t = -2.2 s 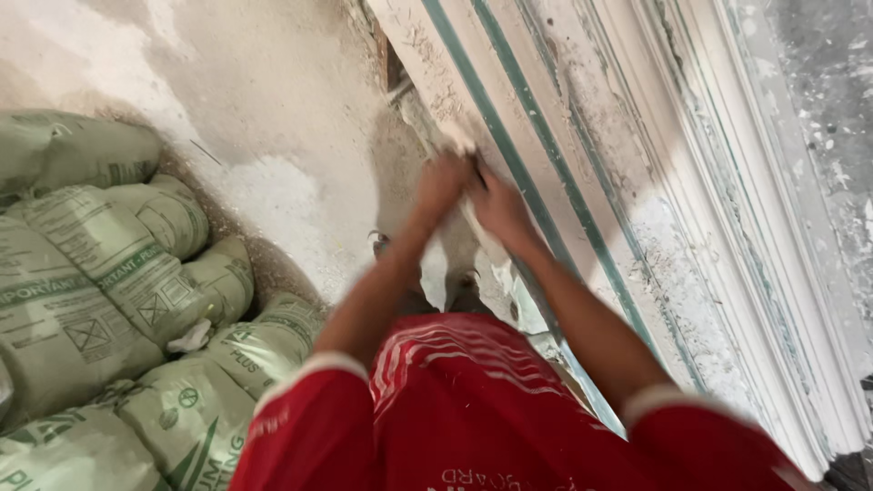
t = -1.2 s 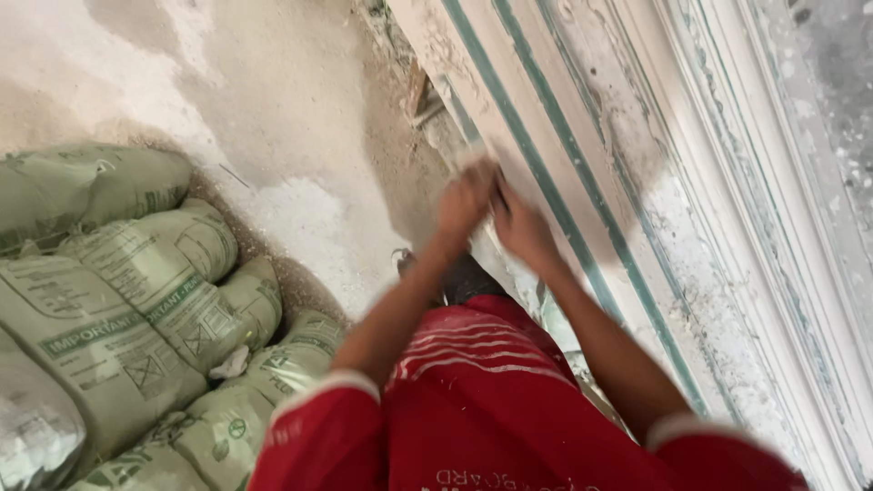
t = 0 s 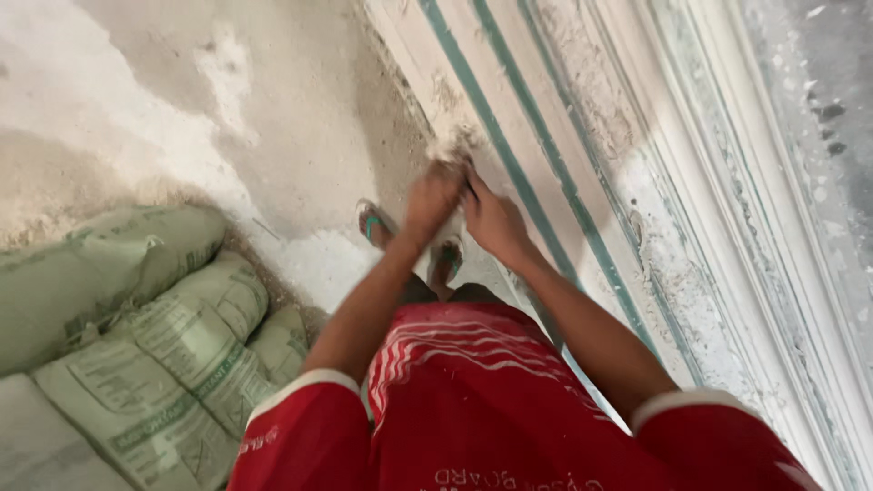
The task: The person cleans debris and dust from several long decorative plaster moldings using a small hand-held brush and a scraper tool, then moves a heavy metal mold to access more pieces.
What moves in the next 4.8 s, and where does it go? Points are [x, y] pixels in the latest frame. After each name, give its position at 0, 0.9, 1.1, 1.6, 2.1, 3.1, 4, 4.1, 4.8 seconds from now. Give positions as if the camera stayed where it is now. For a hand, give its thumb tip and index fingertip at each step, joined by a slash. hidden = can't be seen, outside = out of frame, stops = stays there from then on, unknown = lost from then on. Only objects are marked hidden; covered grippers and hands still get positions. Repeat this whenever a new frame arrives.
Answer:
metal scraper with dark handle: [457, 158] [417, 60] [445, 150] [389, 34] outside outside outside outside outside
left hand: [457, 186]/[457, 181] [428, 80]/[433, 55] [456, 179]/[461, 163] [399, 62]/[404, 36] outside [355, 23]/outside outside outside outside
right hand: [471, 203]/[467, 172] [421, 97]/[422, 70] [456, 193]/[458, 166] [385, 65]/[389, 38] outside outside outside outside outside

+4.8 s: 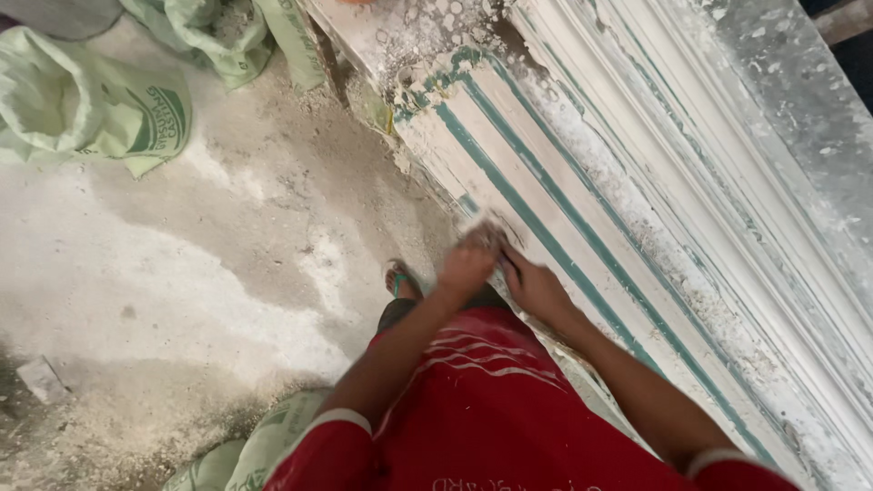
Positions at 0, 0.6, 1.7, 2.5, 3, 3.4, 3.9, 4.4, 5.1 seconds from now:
metal scraper with dark handle: [487, 233] [478, 228] [414, 152] [367, 180] [360, 131] [382, 107] [409, 78] [415, 71] [450, 49]
left hand: [495, 251]/[500, 237] [482, 250]/[488, 232] [420, 165]/[422, 143] [361, 168]/[355, 163] [375, 176]/[373, 132] [381, 155]/[402, 115] [403, 119]/[429, 95] [403, 111]/[428, 88] [435, 83]/[462, 67]
right hand: [505, 274]/[500, 250] [492, 267]/[484, 245] [421, 186]/[417, 164] [350, 207]/[357, 179] [401, 109]/[397, 70] [438, 133]/[440, 125] [449, 133]/[444, 117] [452, 127]/[460, 119] [474, 105]/[492, 93]

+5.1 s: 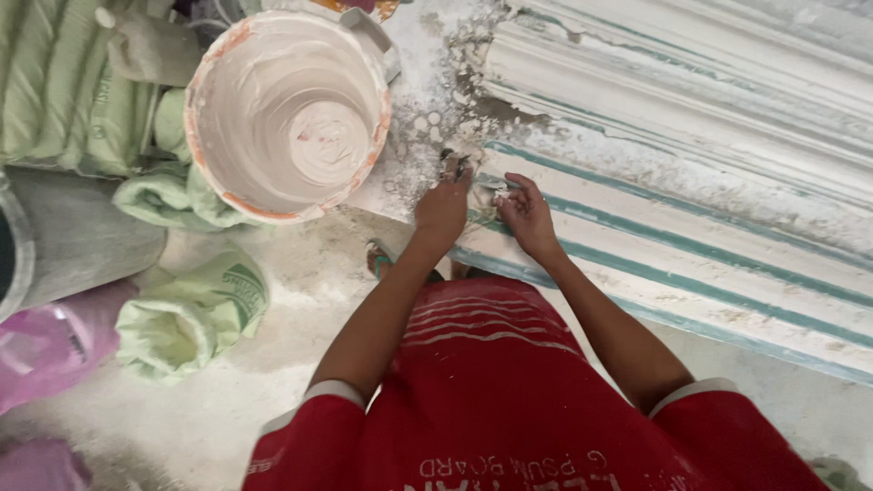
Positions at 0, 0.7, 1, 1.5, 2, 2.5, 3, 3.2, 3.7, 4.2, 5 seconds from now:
metal scraper with dark handle: [453, 169] [456, 151] [421, 225] [441, 225] [427, 221] [428, 189] [392, 215] [392, 225] [368, 221] [314, 280] [368, 220]
plaster-coated orange bucket: [289, 117] [289, 117] [289, 117] [289, 117] [289, 117] [289, 117] [289, 117] [289, 117] [289, 117] [289, 117] [364, 71]
left hand: [457, 208]/[471, 175] [463, 186]/[479, 159] [435, 275]/[439, 231] [456, 271]/[457, 232] [442, 267]/[451, 224] [440, 231]/[438, 188] [382, 218]/[396, 240] [388, 222]/[389, 245] [365, 261]/[363, 223] [321, 320]/[317, 301] [367, 246]/[358, 241]
right hand: [502, 207]/[511, 183] [524, 160]/[517, 149] [452, 138]/[443, 102] [492, 219]/[492, 210] [510, 202]/[502, 194] [498, 213]/[488, 193] [508, 212]/[505, 202] [503, 216]/[497, 209] [496, 242]/[492, 226] [452, 270]/[449, 253] [385, 148]/[399, 97]

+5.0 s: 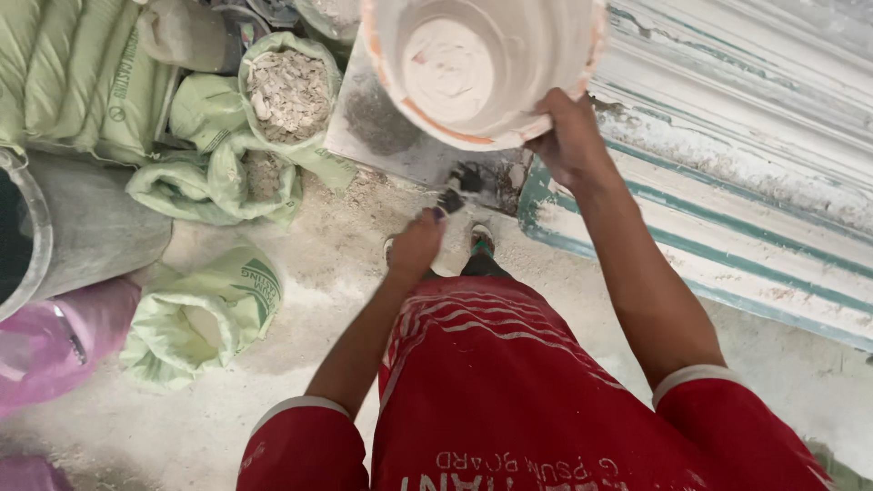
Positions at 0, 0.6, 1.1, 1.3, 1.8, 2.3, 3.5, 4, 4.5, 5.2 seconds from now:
metal scraper with dark handle: [445, 206] [305, 127] [339, 226] [347, 210] [460, 237] [539, 88] [585, 114] [680, 149] [732, 172] outside
plaster-coated orange bucket: [480, 55] [495, 57] [395, 64] [394, 63] [388, 43] [388, 43] [388, 43] [388, 43] [388, 43] hidden
left hand: [446, 231]/[431, 228] [308, 142]/[308, 170] [344, 240]/[366, 250] [347, 234]/[361, 249] [439, 255]/[438, 266] [528, 123]/[525, 101] [580, 116]/[572, 124] [666, 150]/[649, 157] [716, 160]/[699, 169] outside
right hand: [534, 120]/[536, 75] [542, 123]/[554, 106] [443, 116]/[462, 96] [447, 110]/[475, 106] [584, 271]/[576, 275] [635, 264]/[637, 253] [587, 142]/[601, 132] [680, 171]/[680, 169] [750, 224]/[792, 211] outside

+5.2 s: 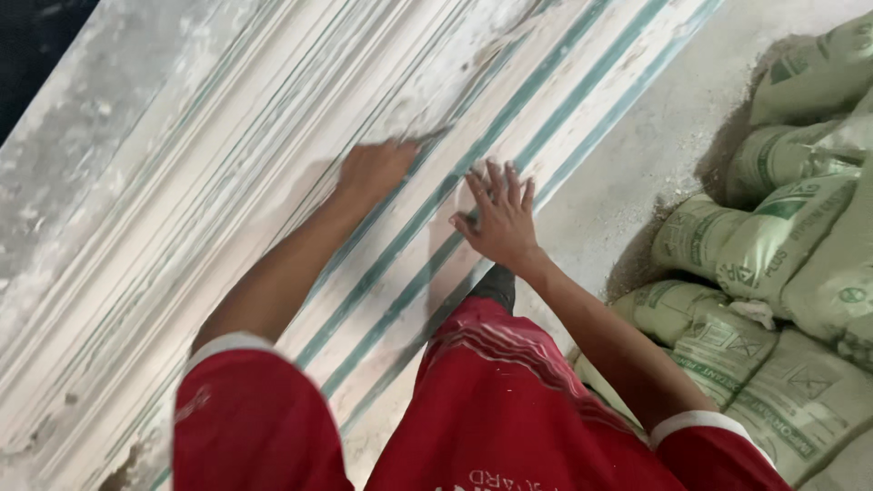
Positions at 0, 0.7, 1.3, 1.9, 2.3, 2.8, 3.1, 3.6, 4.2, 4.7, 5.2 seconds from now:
metal scraper with dark handle: [426, 138] outside outside outside outside outside outside outside outside outside [788, 37]
left hand: [409, 168]/[401, 176] outside outside outside [825, 36]/[778, 42] [774, 41]/[748, 26] outside outside outside outside [757, 32]/[728, 59]
right hand: [453, 231]/[469, 180] [605, 115]/[611, 61] outside [746, 0]/outside outside outside outside outside outside outside outside

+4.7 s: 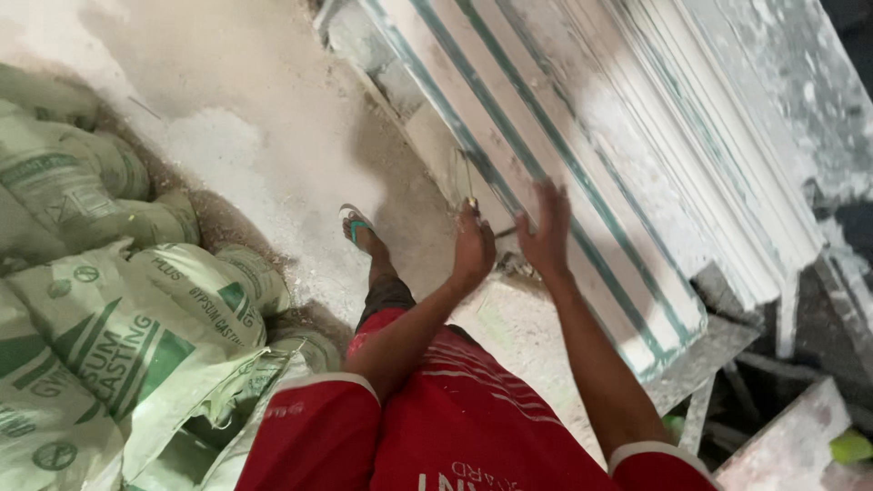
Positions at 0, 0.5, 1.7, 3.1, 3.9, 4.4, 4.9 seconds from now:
metal scraper with dark handle: [469, 188] [355, 30] outside outside outside outside outside
left hand: [486, 231]/[471, 210] [369, 53]/[353, 32] outside outside outside outside outside
right hand: [519, 217]/[535, 186] [426, 101]/[429, 62] outside outside outside unknown

